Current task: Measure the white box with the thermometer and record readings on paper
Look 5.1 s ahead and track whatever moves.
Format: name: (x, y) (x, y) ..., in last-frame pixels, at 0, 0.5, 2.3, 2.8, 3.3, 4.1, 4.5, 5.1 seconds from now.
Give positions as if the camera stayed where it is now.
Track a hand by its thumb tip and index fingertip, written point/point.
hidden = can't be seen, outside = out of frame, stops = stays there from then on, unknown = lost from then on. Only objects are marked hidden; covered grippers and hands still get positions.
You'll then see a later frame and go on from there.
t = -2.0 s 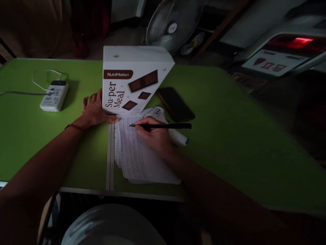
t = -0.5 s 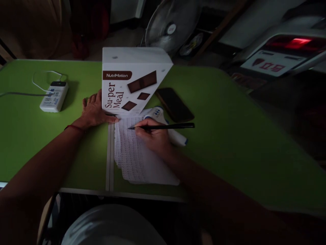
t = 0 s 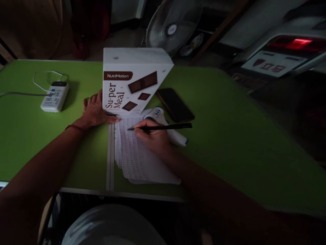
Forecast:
white and blue infrared thermometer: (169, 130) (169, 130) (169, 130) (169, 130) (169, 130) (178, 114) (151, 124) (149, 124)
black pen: (160, 127) (162, 127) hidden hidden (145, 145) stops

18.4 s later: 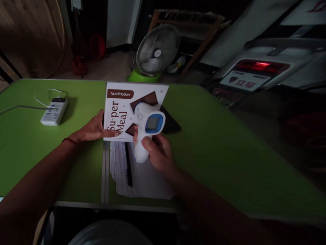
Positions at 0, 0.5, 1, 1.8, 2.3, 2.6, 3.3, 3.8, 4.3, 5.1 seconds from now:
white Super Meal box: (133, 111) (133, 111) (133, 111) (124, 97) (124, 103) stops
white and blue infrared thermometer: (146, 129) (146, 130) (146, 130) (146, 145) (149, 136) (156, 140) stops
black pen: (128, 163) (128, 163) (128, 163) (128, 163) (128, 163) (128, 163) (156, 144) stops
left hand: (119, 136)/(119, 113) (120, 137)/(120, 116) (122, 138)/(122, 119) (115, 121)/(108, 107) (115, 124)/(108, 107) unknown
right hand: (138, 137)/(131, 133) (139, 137)/(132, 133) (139, 137)/(132, 132) (141, 150)/(138, 143) (149, 141)/(147, 136) (133, 145)/(122, 148) (132, 142)/(132, 141) (130, 141)/(132, 144) (130, 143)/(133, 146) (131, 142)/(134, 145)

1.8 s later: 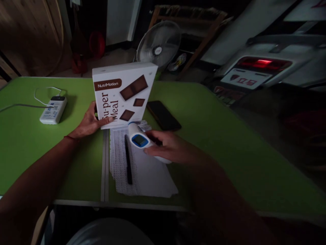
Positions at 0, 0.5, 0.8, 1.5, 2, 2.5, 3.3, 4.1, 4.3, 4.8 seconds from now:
white and blue infrared thermometer: (146, 144) (149, 134) (156, 138) stops
black pen: (128, 160) (128, 160) (128, 160) (155, 143) (152, 142) (152, 143) (153, 143) (152, 143) (154, 142) (155, 142)
right hand: (140, 148)/(137, 141) (149, 140)/(147, 134) (132, 144)/(121, 147) (132, 140)/(131, 140) (129, 140)/(131, 143) (130, 141)/(132, 144) stops

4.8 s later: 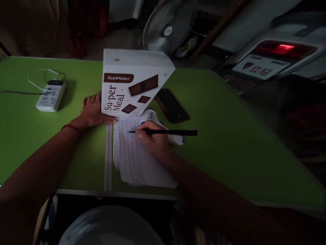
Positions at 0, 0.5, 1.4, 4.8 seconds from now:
white Super Meal box: (134, 84) (134, 84) (134, 84) (145, 93)
white and blue infrared thermometer: (164, 127) (164, 127) (164, 127) (160, 116)
black pen: (164, 132) (160, 135) (163, 133) (153, 152)
left hand: (118, 124)/(105, 95) (118, 124)/(107, 95) (117, 124)/(105, 95) (124, 120)/(119, 97)
right hand: (135, 131)/(138, 135) (133, 133)/(137, 136) (134, 132)/(139, 135) (148, 122)/(143, 123)

